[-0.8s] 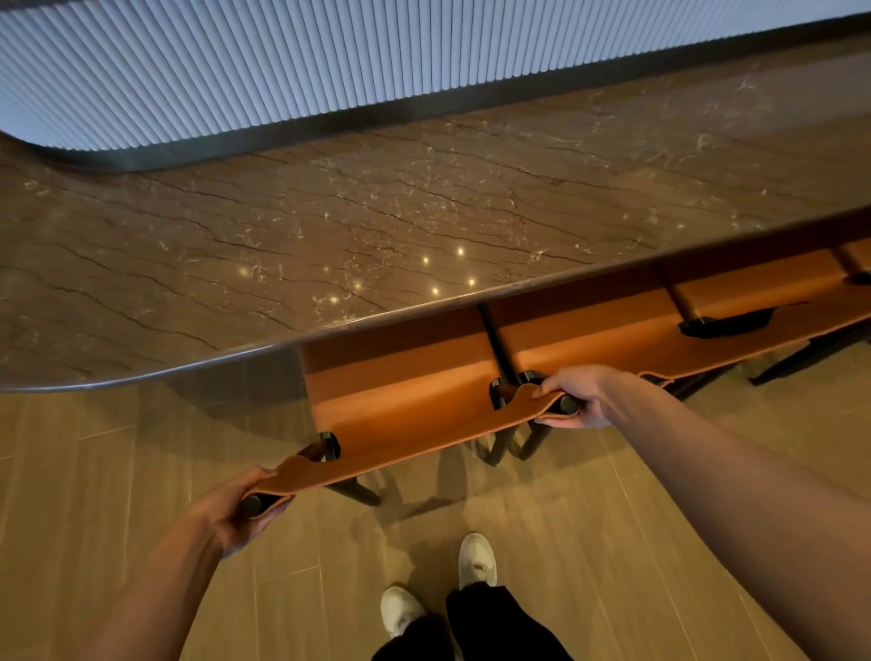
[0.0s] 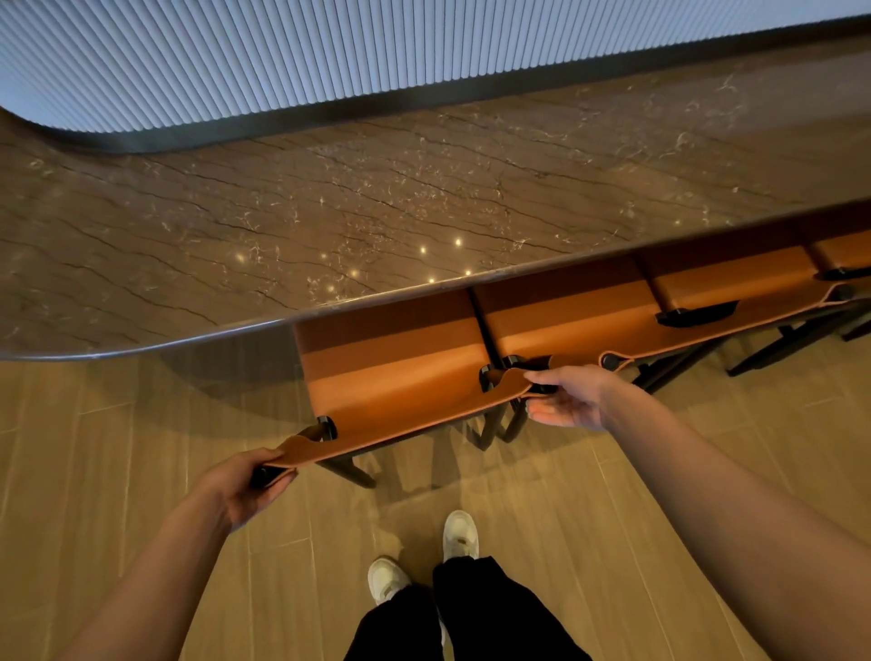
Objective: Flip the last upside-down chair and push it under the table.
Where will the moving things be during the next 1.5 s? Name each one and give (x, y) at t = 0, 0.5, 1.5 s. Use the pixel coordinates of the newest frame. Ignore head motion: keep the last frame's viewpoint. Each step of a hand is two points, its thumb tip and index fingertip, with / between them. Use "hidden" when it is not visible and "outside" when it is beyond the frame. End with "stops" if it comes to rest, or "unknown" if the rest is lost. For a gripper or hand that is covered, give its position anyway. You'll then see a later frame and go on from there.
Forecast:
orange leather chair with black legs: (397, 386) (402, 388) (419, 387)
left hand: (284, 458)/(289, 459) (300, 467)/(303, 470) (302, 472)/(305, 473)
right hand: (523, 381)/(527, 389) (538, 378)/(546, 386) (541, 378)/(545, 387)

